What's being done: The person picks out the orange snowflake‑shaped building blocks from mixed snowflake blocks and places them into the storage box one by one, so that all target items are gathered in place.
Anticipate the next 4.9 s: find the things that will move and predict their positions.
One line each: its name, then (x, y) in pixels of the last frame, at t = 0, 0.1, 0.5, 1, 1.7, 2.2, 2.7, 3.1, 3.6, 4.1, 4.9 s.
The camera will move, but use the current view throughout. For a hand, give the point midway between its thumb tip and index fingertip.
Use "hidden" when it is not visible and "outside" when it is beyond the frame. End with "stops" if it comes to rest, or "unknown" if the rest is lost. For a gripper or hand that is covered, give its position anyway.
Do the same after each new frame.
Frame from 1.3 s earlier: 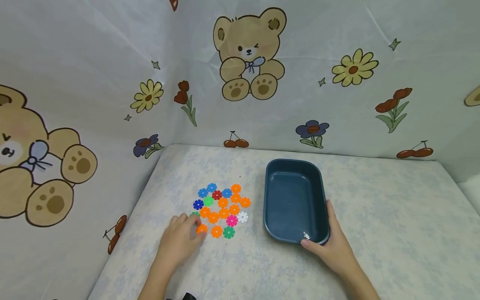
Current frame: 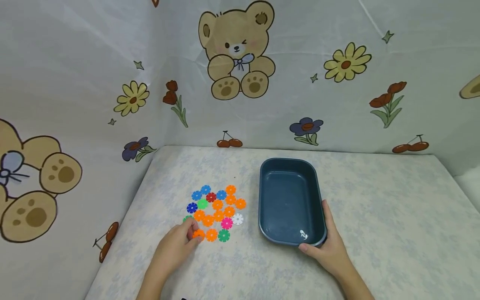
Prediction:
orange snowflake block: (199, 235) (200, 235) (220, 211) (289, 183) (299, 178) (296, 181) stops
left hand: (203, 238) (205, 236) (231, 214) (291, 182) (302, 175) (300, 180) (299, 183) (304, 181) (279, 184) (244, 201) (245, 203)

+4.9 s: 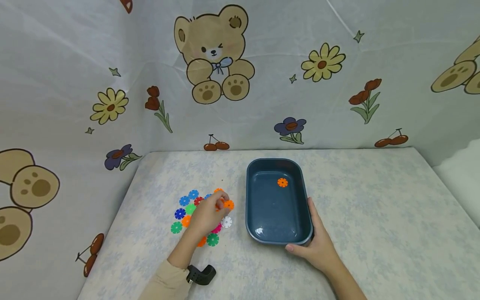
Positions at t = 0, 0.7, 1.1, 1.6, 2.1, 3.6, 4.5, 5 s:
orange snowflake block: (229, 204) (270, 194) (282, 195) stops
orange snowflake block: (218, 191) (218, 191) (218, 191) (218, 191) (218, 191) (218, 191) (227, 192) (260, 202)
left hand: (232, 205) (273, 194) (287, 196) (287, 198) (288, 195) (221, 191) (230, 191) (265, 203)

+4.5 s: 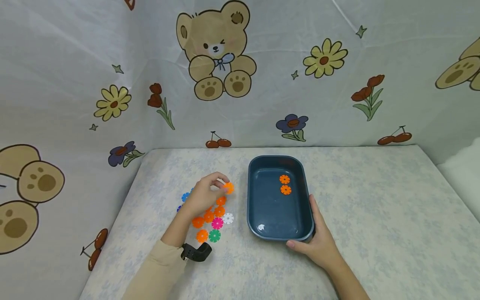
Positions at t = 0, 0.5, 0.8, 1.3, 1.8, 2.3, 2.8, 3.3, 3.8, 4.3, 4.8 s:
orange snowflake block: (229, 188) (262, 199) (282, 205) (285, 201) (285, 202) (288, 199) stops
orange snowflake block: (221, 200) (221, 200) (221, 200) (221, 200) (221, 200) (221, 200) (221, 200) (221, 200) (221, 201) (223, 202) (241, 198)
left hand: (232, 188) (266, 199) (285, 204) (288, 199) (288, 203) (291, 200) (262, 192) (225, 200) (225, 202) (228, 203) (246, 199)

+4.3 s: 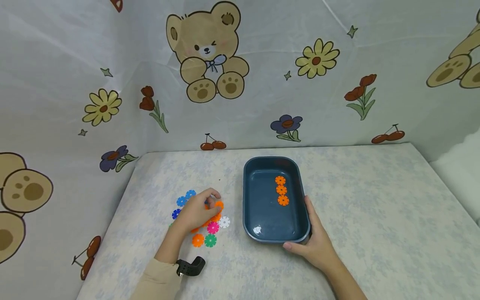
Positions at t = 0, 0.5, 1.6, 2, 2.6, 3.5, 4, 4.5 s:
orange snowflake block: (218, 205) (236, 201) (283, 214) (285, 209) stops
left hand: (223, 205) (241, 202) (288, 217) (288, 213) (288, 209) (221, 218) stops

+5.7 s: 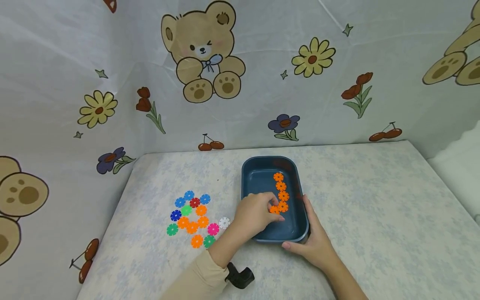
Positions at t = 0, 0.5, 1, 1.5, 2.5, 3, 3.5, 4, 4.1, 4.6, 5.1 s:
orange snowflake block: (274, 209) (279, 217) (280, 220) stops
orange snowflake block: (201, 210) (201, 210) (201, 210) (201, 210) (201, 210) (201, 211) (206, 211) (242, 187) (251, 184) (263, 181) (265, 180)
left hand: (284, 214) (289, 222) (288, 223) (288, 222) (207, 215) (205, 213) (210, 210) (247, 186) (256, 182) (270, 180) (272, 177)

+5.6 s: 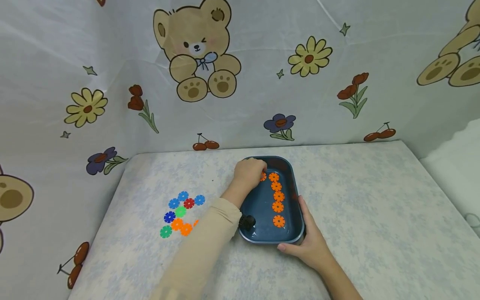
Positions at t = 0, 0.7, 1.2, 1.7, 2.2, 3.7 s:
orange snowflake block: (177, 224) (177, 224) (177, 224) (176, 224) (178, 224) (237, 200)
left hand: (267, 173) (250, 168) (193, 201) (182, 226) (184, 226) (242, 198)

